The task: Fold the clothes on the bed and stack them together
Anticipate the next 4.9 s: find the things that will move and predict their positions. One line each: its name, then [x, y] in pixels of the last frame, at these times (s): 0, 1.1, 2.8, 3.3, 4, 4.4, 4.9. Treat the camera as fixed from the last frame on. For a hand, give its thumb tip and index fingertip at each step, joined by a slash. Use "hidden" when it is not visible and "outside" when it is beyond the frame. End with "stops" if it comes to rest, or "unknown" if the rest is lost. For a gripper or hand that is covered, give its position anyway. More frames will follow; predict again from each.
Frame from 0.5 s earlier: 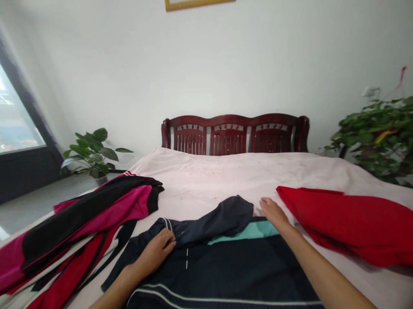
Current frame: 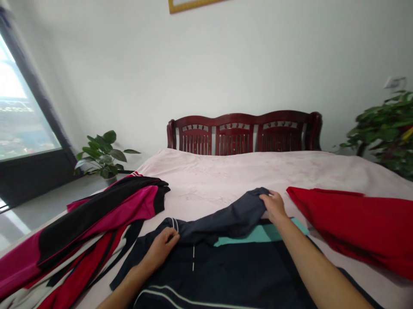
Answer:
navy jacket with white stripes: [232, 262] [237, 270] [232, 270] [236, 275] [245, 282] [243, 282] [238, 284]
left hand: [179, 234]/[176, 240] [179, 224]/[179, 229] [198, 240]/[197, 242] [189, 238]/[196, 233] [178, 244]/[191, 233] [178, 234]/[186, 232] [199, 239]/[203, 229]
right hand: [260, 195]/[261, 191] [313, 191]/[320, 180] [296, 226]/[294, 219] [292, 228]/[293, 219] [222, 259]/[218, 254] [212, 271]/[207, 276] [224, 242]/[217, 229]

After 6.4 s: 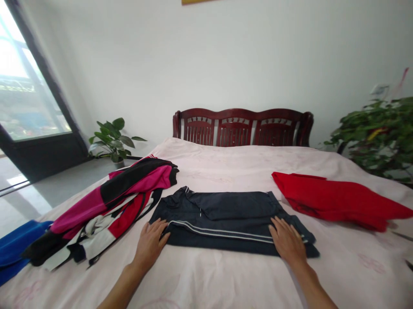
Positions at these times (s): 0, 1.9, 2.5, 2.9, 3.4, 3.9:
navy jacket with white stripes: [227, 223] [230, 220] [225, 220] [208, 219] [206, 220] [203, 222]
left hand: [167, 232]/[170, 224] [218, 234]/[227, 218] [263, 207]/[253, 200] unknown

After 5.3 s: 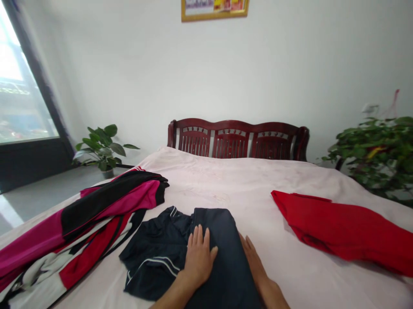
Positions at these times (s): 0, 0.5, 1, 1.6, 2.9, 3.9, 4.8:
navy jacket with white stripes: [194, 257] [198, 259] [203, 260] [204, 263] [202, 261] [202, 257] [205, 262]

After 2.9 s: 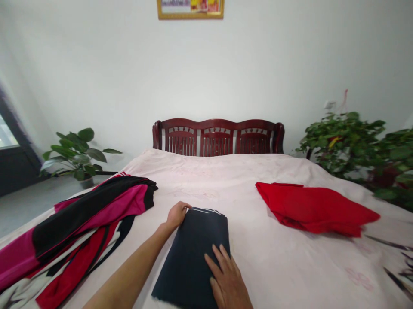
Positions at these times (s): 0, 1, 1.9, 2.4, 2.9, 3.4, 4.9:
navy jacket with white stripes: [195, 256] [195, 253] [199, 257] [201, 250] [301, 183] [306, 195] [306, 195]
left hand: [185, 209]/[191, 209] [189, 204]/[191, 205] [180, 232]/[179, 222] [174, 235]/[178, 228] [177, 235]/[178, 228] [176, 235]/[179, 228] [109, 190]/[115, 183]

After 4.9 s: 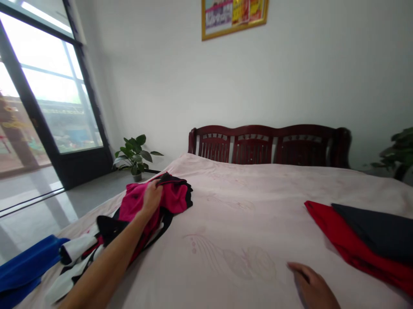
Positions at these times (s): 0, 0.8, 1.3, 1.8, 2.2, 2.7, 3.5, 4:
magenta and black jacket: [152, 206] [221, 255] [227, 242] [247, 239] [247, 237] [224, 247] [252, 259] [255, 257]
left hand: [161, 186]/[164, 181] [182, 240]/[176, 228] [176, 211]/[174, 203] [179, 220]/[179, 219] [183, 229]/[180, 223] [164, 251]/[167, 237] [208, 216]/[203, 219] [236, 203]/[235, 200]
right hand: [297, 271]/[289, 264] [266, 233]/[268, 224] [292, 221]/[288, 220] [333, 280]/[329, 267] [335, 287]/[329, 277] [308, 230]/[306, 229] unknown

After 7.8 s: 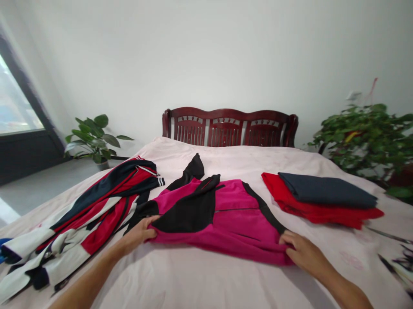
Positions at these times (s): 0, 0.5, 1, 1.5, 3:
magenta and black jacket: [213, 216] [213, 225] [214, 231] [206, 222] [218, 222]
left hand: [157, 236]/[166, 229] [149, 266]/[152, 266] [146, 238]/[138, 241] [165, 195]/[161, 197] [170, 232]/[178, 223]
right hand: [288, 251]/[281, 252] [289, 271]/[273, 256] [279, 245]/[272, 248] [243, 186]/[250, 189] [245, 251]/[240, 244]

